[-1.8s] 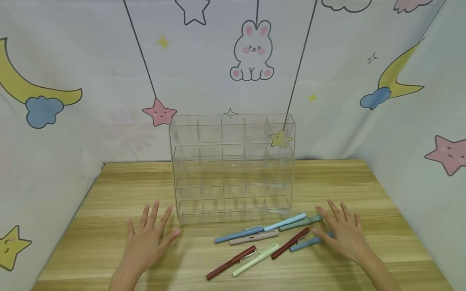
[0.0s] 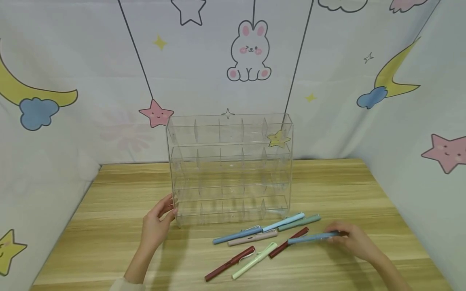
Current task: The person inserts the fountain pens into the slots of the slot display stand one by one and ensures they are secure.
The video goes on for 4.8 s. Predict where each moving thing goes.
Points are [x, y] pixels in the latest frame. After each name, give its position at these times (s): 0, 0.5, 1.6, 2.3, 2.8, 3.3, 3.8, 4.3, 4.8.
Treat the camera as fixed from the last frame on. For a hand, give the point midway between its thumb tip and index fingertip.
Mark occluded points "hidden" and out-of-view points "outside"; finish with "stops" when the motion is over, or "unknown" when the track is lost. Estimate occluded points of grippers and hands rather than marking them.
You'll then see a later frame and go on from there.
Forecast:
blue fountain pen: [314, 238] [291, 218] [225, 202] [209, 204] [203, 209] [199, 211] stops
right hand: [320, 235] [300, 217] [231, 199] [216, 203] [210, 206] [202, 208] [207, 209] stops

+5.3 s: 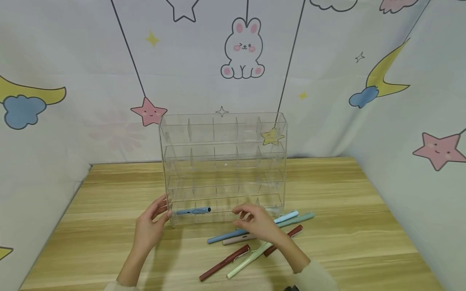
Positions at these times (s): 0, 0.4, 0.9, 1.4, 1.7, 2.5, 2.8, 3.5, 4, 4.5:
dark red fountain pen: [283, 241] [283, 241] [283, 241] [283, 242] [283, 242] [288, 229] [269, 216] [235, 206] [225, 209] [218, 209]
right hand: [229, 216] [260, 225] [284, 233] [287, 233] [287, 234] [293, 227] [276, 216] [239, 204] [224, 210] [219, 209]

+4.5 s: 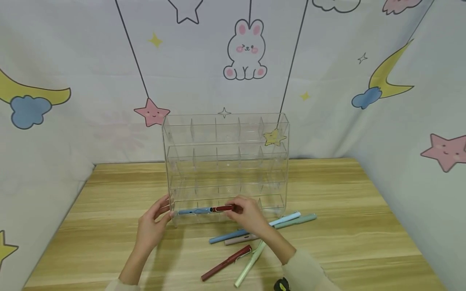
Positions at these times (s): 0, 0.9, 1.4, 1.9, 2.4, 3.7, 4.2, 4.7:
pale lime green fountain pen: [252, 262] [252, 262] [252, 262] [252, 262] [252, 262] [251, 260] [259, 232] [262, 211]
right hand: [221, 209] [226, 208] [228, 208] [246, 234] [252, 248] [256, 251] [266, 231] [268, 213]

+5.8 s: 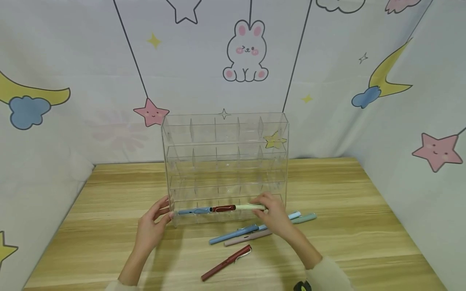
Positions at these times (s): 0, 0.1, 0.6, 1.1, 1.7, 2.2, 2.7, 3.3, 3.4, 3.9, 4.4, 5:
dark red fountain pen: [226, 263] [226, 263] [226, 263] [226, 263] [226, 263] [226, 263] [226, 263] [226, 263] [226, 263] [226, 262] [226, 262] [234, 254]
right hand: [247, 207] [245, 207] [242, 206] [249, 204] [250, 204] [249, 206] [251, 206] [249, 228] [245, 234] [236, 252] [236, 254] [241, 246]

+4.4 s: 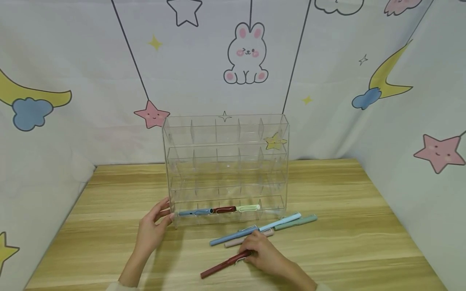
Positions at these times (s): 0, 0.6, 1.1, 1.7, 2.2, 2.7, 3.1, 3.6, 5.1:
dark red fountain pen: [226, 264] [234, 255] [253, 237] [275, 218] [278, 204] [271, 208] stops
right hand: [237, 255] [242, 247] [262, 228] [284, 216] [291, 202] [271, 205] [267, 203] [272, 203] [280, 206]

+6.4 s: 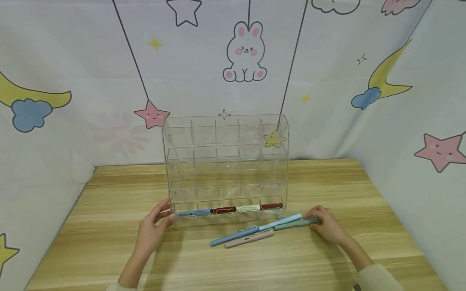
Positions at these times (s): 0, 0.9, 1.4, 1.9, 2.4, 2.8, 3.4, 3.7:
gray-green fountain pen: [296, 224] [300, 231] [306, 207] [294, 203] [293, 206] [291, 206] stops
right hand: [301, 221] [305, 230] [311, 209] [301, 207] [291, 208] [287, 206] [283, 206] [283, 203]

